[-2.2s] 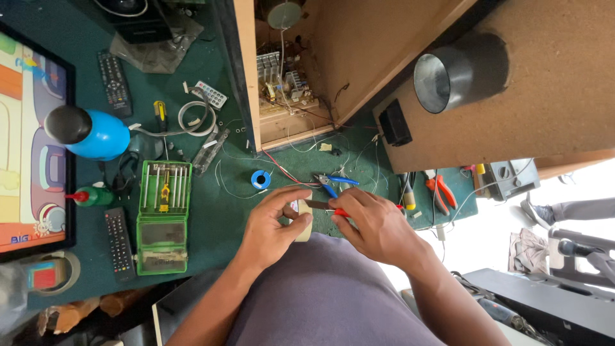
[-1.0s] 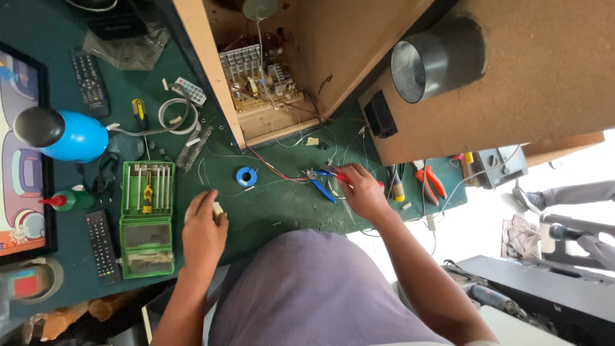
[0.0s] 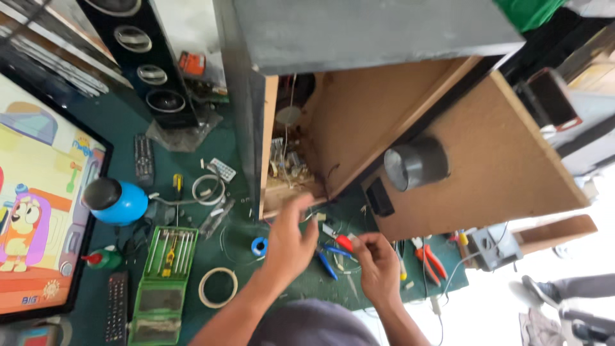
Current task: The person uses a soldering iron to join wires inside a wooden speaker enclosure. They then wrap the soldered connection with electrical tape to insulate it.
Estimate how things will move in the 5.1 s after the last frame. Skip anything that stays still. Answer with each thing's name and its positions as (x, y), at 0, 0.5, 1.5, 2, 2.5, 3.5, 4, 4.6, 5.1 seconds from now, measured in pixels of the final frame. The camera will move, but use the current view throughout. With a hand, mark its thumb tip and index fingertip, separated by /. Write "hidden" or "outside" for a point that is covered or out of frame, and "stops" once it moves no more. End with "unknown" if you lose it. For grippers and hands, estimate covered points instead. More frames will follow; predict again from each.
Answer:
white speaker wire: (286, 144) (300, 130) (317, 170) (321, 175) (324, 170) stops
small piece of masking tape: (353, 237) (376, 257) (354, 181) (337, 177) (341, 175) (343, 184) (345, 179) (342, 181) (338, 181)
left hand: (313, 218)/(308, 192) (303, 147)/(307, 144) (310, 193)/(315, 194) (315, 197)/(316, 191) (328, 188)/(332, 188) (331, 184)/(335, 187) (333, 186)/(340, 184) (334, 188)/(337, 189) (339, 192)/(336, 185)
right hand: (354, 240)/(354, 246) (373, 261)/(376, 266) (347, 195)/(356, 186) (331, 189)/(344, 179) (343, 188)/(351, 175) (347, 186)/(350, 189) (344, 180)/(347, 186) (345, 182)/(346, 161) (345, 179)/(345, 190)

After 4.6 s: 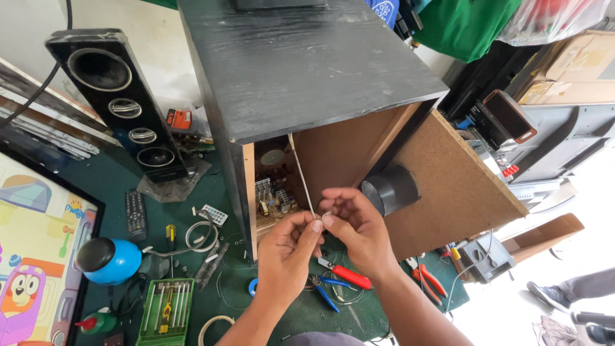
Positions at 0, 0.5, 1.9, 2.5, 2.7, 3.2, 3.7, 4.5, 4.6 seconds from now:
white speaker wire: (311, 208) (308, 207) (308, 204) (299, 205) (297, 207) (317, 207) (314, 204) (315, 199) (316, 200)
left hand: (317, 224)/(320, 224) (321, 227)/(318, 221) (313, 229)/(312, 220) (315, 225)/(313, 220) (316, 225)/(312, 221) (319, 225)/(317, 213) (316, 222)/(312, 213) (315, 222)/(324, 218) (315, 222)/(326, 219)
right hand: (327, 217)/(326, 198) (327, 214)/(328, 225) (321, 218)/(316, 220) (321, 214)/(317, 216) (322, 215)/(315, 215) (330, 218)/(324, 221) (327, 213)/(322, 214) (323, 211)/(323, 207) (323, 212)/(328, 203)

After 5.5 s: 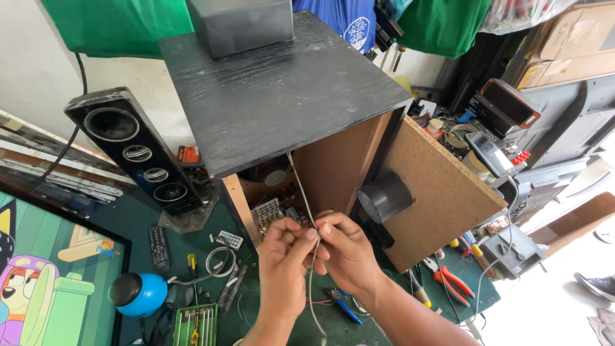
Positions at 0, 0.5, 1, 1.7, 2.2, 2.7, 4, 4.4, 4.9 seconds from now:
white speaker wire: (311, 217) (321, 217) (311, 213) (312, 214) (316, 214) (319, 212) (310, 211) (308, 208) (300, 211)
left hand: (314, 231)/(302, 230) (319, 236)/(309, 231) (310, 231)/(303, 224) (311, 231)/(296, 225) (316, 231)/(302, 227) (313, 229)/(307, 225) (316, 220)/(307, 201) (319, 220)/(311, 203) (314, 220)/(315, 212)
right hand: (324, 227)/(319, 227) (329, 235)/(332, 231) (328, 220)/(325, 221) (322, 219)/(318, 220) (322, 217)/(323, 224) (324, 230)/(324, 229) (324, 231)/(322, 223) (325, 229)/(325, 220) (327, 227)/(323, 225)

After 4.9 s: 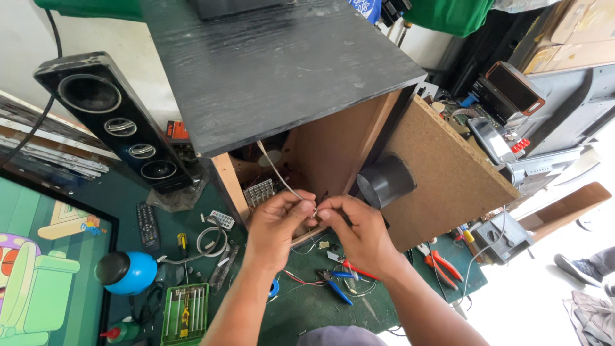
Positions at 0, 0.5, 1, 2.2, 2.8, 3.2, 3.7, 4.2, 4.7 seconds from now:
masking tape roll: (227, 328) (227, 328) (227, 328) (227, 328) (227, 328) (227, 328) (227, 328) (240, 340) (262, 317)
white speaker wire: (296, 194) (292, 196) (291, 198) (305, 190) (250, 187) (269, 173) (308, 190) (321, 189) (302, 186)
left hand: (310, 203)/(312, 195) (307, 201)/(306, 192) (311, 204)/(309, 197) (314, 197)/(310, 188) (322, 197)/(319, 191) (303, 199)/(299, 191) (308, 199)/(302, 186) (244, 301)/(246, 296) (270, 336)/(265, 330)
right hand: (324, 211)/(320, 209) (317, 216)/(319, 202) (324, 210)/(322, 209) (318, 214)/(320, 207) (318, 221)/(315, 213) (316, 218)/(316, 207) (318, 205)/(318, 205) (322, 202)/(319, 197) (309, 286)/(304, 278)

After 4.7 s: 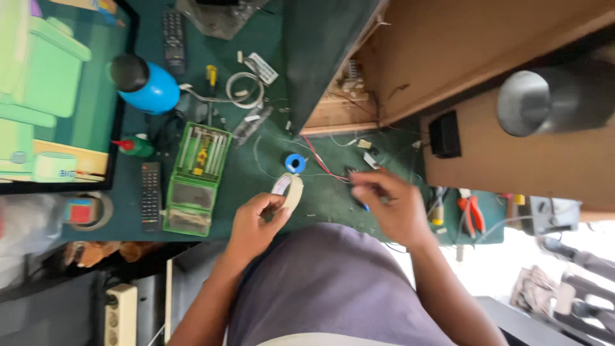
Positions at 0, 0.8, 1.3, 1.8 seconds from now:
masking tape roll: (287, 193) (354, 211) (340, 206) (327, 202)
red utility knife: (377, 168) (377, 168) (377, 168) (400, 173)
white speaker wire: (389, 64) (354, 40) stops
left hand: (288, 212)/(285, 205) (345, 215)/(348, 201) (337, 198)/(342, 183) (328, 194)/(327, 172)
right hand: (357, 187)/(355, 177) (362, 205)/(364, 205) (391, 178)/(395, 164) (396, 180)/(401, 168)

